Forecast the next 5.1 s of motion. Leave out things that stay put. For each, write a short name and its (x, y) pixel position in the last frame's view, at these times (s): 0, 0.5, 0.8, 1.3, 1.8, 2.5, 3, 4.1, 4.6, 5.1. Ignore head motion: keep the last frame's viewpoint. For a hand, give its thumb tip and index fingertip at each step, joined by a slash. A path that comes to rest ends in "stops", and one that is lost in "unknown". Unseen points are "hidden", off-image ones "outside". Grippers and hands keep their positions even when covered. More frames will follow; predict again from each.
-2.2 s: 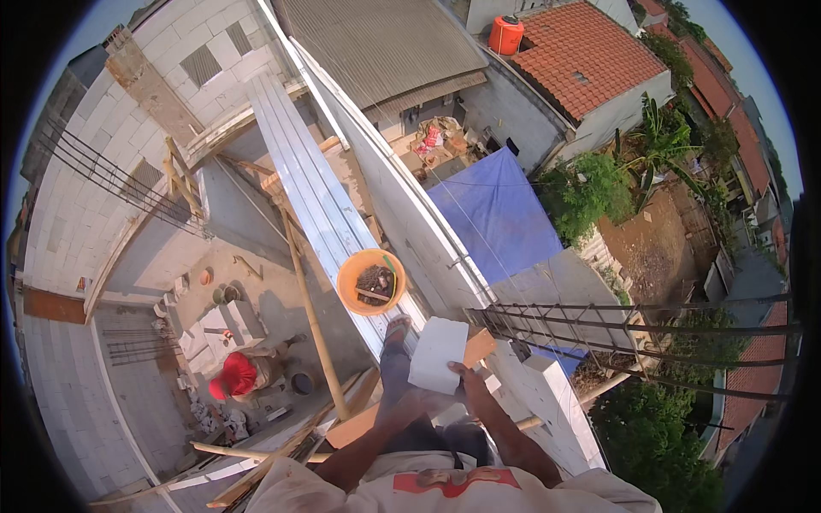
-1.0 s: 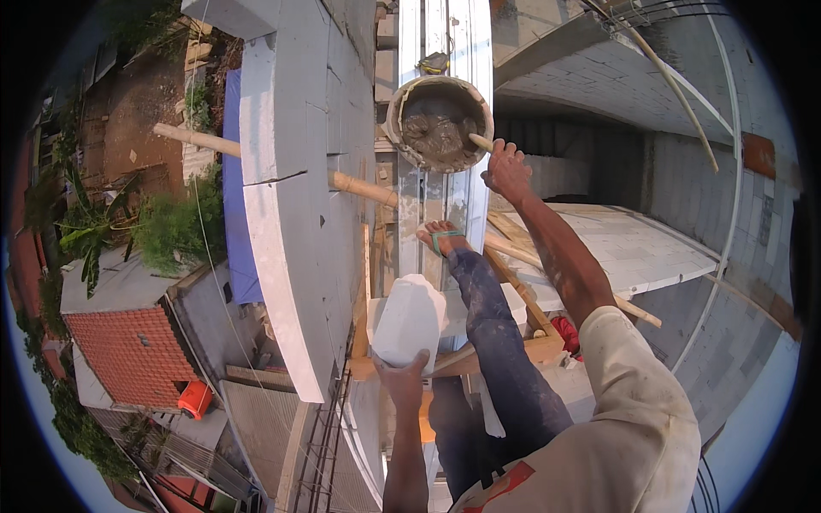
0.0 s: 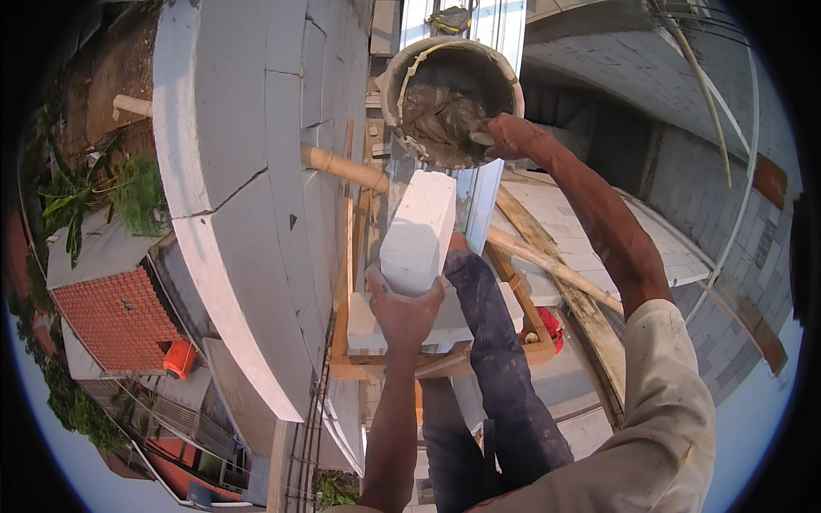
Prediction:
small white concrete block: (418, 231) (422, 216) (430, 212) (431, 216) (427, 220) (404, 254) (359, 412) (322, 431) (318, 422) (322, 438)
wooden-handled trowel: (472, 135) (501, 144) (497, 162) (496, 196) (489, 222) (497, 172) (471, 150) stops
left hand: (438, 283)/(386, 260) (439, 263)/(390, 237) (447, 251)/(406, 228) (452, 255)/(407, 234) (443, 261)/(397, 236) (421, 297)/(378, 277) (389, 430)/(347, 424) (339, 437)/(309, 434) (332, 429)/(303, 426) (342, 445)/(314, 442)
right hand: (491, 154)/(493, 139) (538, 176)/(526, 153) (549, 200)/(538, 173) (545, 250)/(538, 218) (530, 259)/(513, 231) (501, 220)/(509, 201) (485, 320)/(485, 282) (487, 381)/(476, 367) stops

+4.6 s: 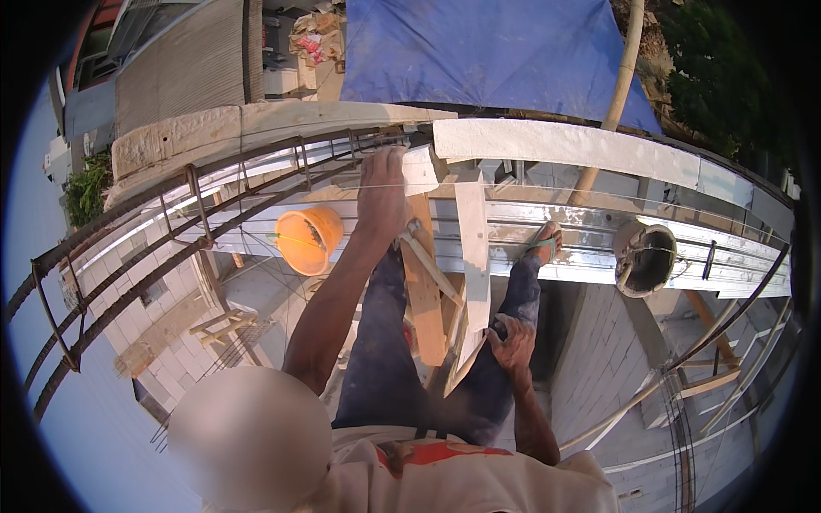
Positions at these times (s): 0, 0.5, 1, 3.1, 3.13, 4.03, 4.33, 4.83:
small white concrete block: (414, 171) (408, 186) (410, 191) (398, 180) (397, 180) (395, 178) (402, 158) (404, 150)
left hand: (395, 189)/(404, 148) (391, 213)/(402, 174) (390, 220)/(406, 183) (265, 195)/(266, 171) (267, 200)/(267, 175) (280, 191)/(282, 178) (291, 190)/(292, 187) (281, 188)/(286, 182)
right hand: (489, 332)/(500, 318) (492, 330)/(501, 316) (493, 327)/(503, 314) (425, 216)/(401, 164) (425, 216)/(401, 163) (421, 206)/(402, 161) (429, 175)/(408, 140) (428, 148)/(418, 133)

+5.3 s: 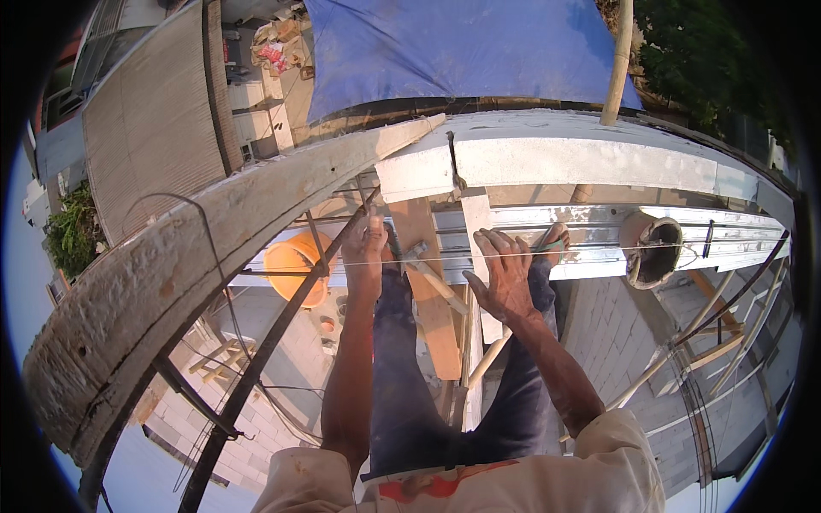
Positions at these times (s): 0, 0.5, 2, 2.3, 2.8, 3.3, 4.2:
small white concrete block: (416, 171) (414, 173) (414, 170) (414, 170) (407, 158) stops
claw hammer: (432, 277) (432, 277) (423, 278) (422, 275) (421, 237) (425, 231) (417, 232)
left hand: (372, 221)/(369, 209) (397, 195)/(403, 188) (392, 287)/(373, 267) (384, 227)/(364, 207) (375, 176)/(351, 171) (379, 172)/(353, 180) (386, 175)/(355, 169)
right hand: (469, 271)/(474, 231) (452, 179)/(436, 146) (436, 303)/(450, 281) (437, 296)/(445, 282) (437, 263)/(447, 246) (456, 247)/(460, 229) (456, 243)/(460, 220)

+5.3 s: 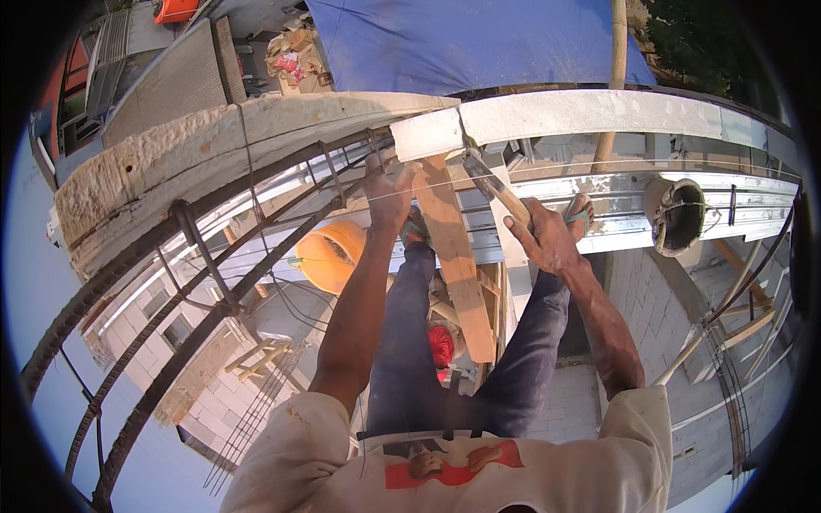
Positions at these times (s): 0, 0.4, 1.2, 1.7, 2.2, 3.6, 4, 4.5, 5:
claw hammer: (499, 191) (482, 156) (473, 142) (469, 141) (506, 206) (608, 224) stops
yellow and black tape measure: hidden hidden hidden hidden hidden (698, 202) (692, 196) (692, 288) (593, 290)
left hand: (408, 162)/(393, 154) (409, 166)/(388, 153) (406, 162)/(401, 159) (400, 164)/(391, 155) (386, 168)/(370, 153) (469, 285)/(456, 251) (486, 284)/(471, 252) (515, 293)/(503, 260) (592, 333)/(587, 272)
right hand: (509, 224)/(520, 210) (501, 189)/(514, 175) (499, 172)/(515, 159) (493, 174)/(511, 162) (515, 242)/(524, 228) (697, 241)/(696, 246) (679, 209)/(691, 188) (679, 285)/(686, 286) (582, 292)/(572, 275)

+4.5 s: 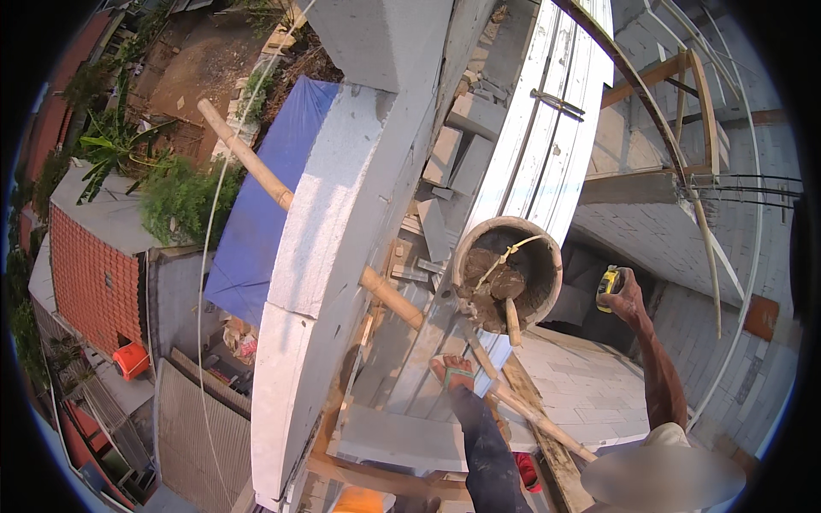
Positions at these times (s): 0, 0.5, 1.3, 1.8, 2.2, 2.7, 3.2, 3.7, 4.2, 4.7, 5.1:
yellow and black tape measure: (611, 289) outside outside outside outside outside outside (296, 509) (297, 511) outside outside
left hand: (445, 487)/(421, 470) outside/(410, 501) outside outside/(315, 511) outside outside/(287, 512) (313, 511)/(287, 502) (311, 507)/(287, 497) (312, 512)/(287, 501) outside outside
right hand: (598, 299)/(612, 273) outside/(418, 497) (420, 377)/(422, 380) (332, 453)/(337, 455) (311, 382)/(316, 385) (344, 317)/(338, 314) (336, 307)/(336, 301) (345, 288)/(346, 286) (341, 292)/(343, 288) (333, 315)/(335, 307) (315, 334)/(317, 324)

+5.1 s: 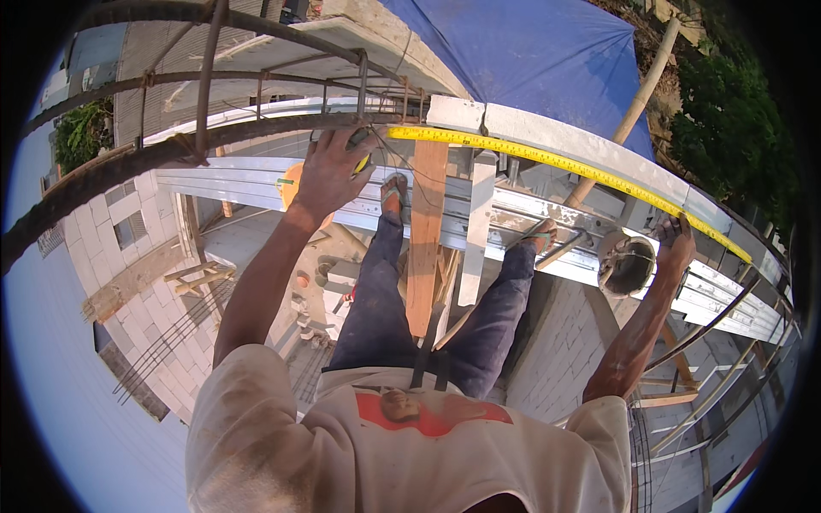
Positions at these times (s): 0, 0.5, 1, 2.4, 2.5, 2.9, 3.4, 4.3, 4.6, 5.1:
claw hammer: (562, 249) (562, 249) (562, 249) (562, 249) (562, 249) (562, 249) (563, 246) (567, 382) (583, 380) (594, 367)
yellow and black tape measure: (359, 150) (354, 155) (351, 164) (441, 189) (439, 187) (438, 184) (457, 190) (457, 190) (457, 190) hidden
left hand: (369, 165)/(386, 132) (362, 174)/(379, 135) (361, 187)/(370, 148) (420, 200)/(411, 173) (417, 197)/(407, 170) (409, 194)/(398, 160) (401, 212)/(391, 179) (512, 233)/(506, 217) (489, 250)/(480, 244) (549, 229)/(542, 217)
right hand: (683, 216)/(679, 211) (688, 221)/(684, 216) (676, 228)/(673, 225) (498, 313)/(509, 306) (496, 311)/(504, 304) (526, 276)/(530, 277) (545, 249)/(553, 257) (546, 382)/(545, 382) (563, 382)/(560, 385) (584, 361)/(583, 357)

